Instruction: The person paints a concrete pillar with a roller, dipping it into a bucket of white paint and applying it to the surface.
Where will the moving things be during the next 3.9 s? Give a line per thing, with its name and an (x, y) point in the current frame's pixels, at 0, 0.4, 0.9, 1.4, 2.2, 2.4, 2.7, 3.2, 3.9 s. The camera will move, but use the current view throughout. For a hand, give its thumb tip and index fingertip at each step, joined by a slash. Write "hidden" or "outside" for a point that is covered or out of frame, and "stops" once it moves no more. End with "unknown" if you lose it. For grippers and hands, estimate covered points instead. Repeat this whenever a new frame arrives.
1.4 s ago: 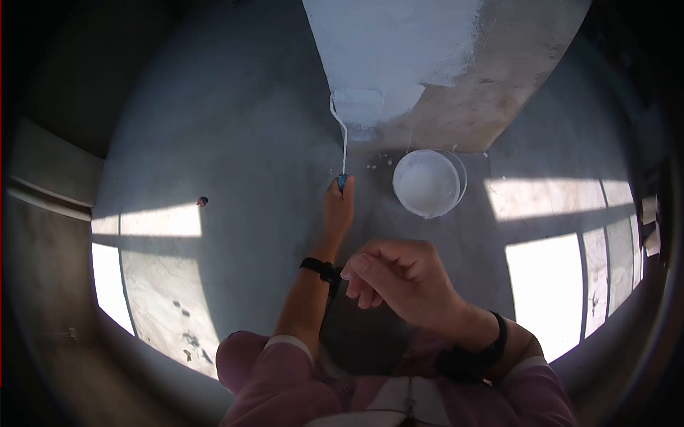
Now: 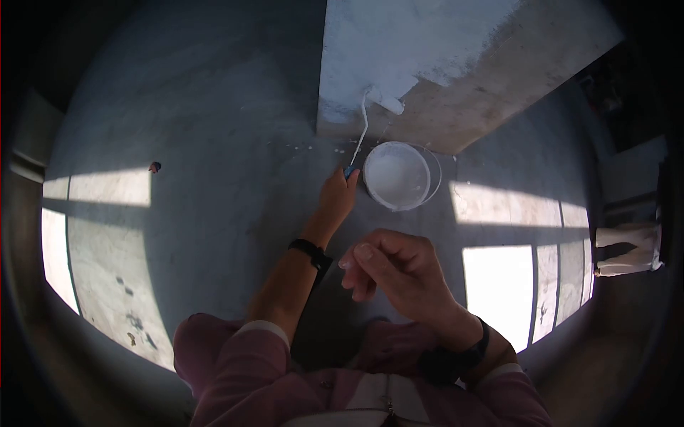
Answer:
small paint roller with blue handle: (364, 130) (398, 117) (361, 153) (394, 122) (382, 133) (380, 139) (380, 143) (414, 114) (386, 145)
left hand: (359, 169)/(347, 173) (388, 162)/(374, 164) (368, 186)/(364, 197) (399, 166)/(391, 174) (386, 176)/(382, 188) (386, 177)/(386, 192) (387, 179)/(384, 188) (416, 148)/(419, 161) (367, 304)/(370, 272)
right hand: (362, 249)/(348, 266) (367, 255)/(354, 271) (374, 253)/(360, 267) (375, 251)/(360, 266) (391, 255)/(376, 273) (396, 249)/(377, 270) (405, 234)/(385, 242) (403, 174)/(399, 174) (383, 180)/(385, 173)

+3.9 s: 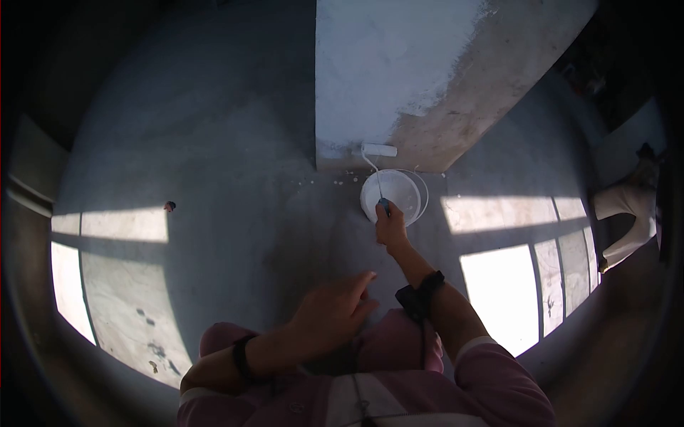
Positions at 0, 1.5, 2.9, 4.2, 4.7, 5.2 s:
small paint roller with blue handle: (377, 174) (397, 159) (363, 169) (382, 167) (375, 186) (332, 193)
left hand: (370, 302)/(370, 277) (319, 297)/(316, 278) (310, 299)/(303, 284) (320, 291)/(314, 275) (396, 216)/(392, 220) (337, 229)/(327, 233)
right hand: (377, 205)/(379, 198) (400, 164)/(403, 173) (375, 178)/(379, 183) (393, 194)/(390, 202) (406, 205)/(379, 228) (396, 291)/(401, 303)

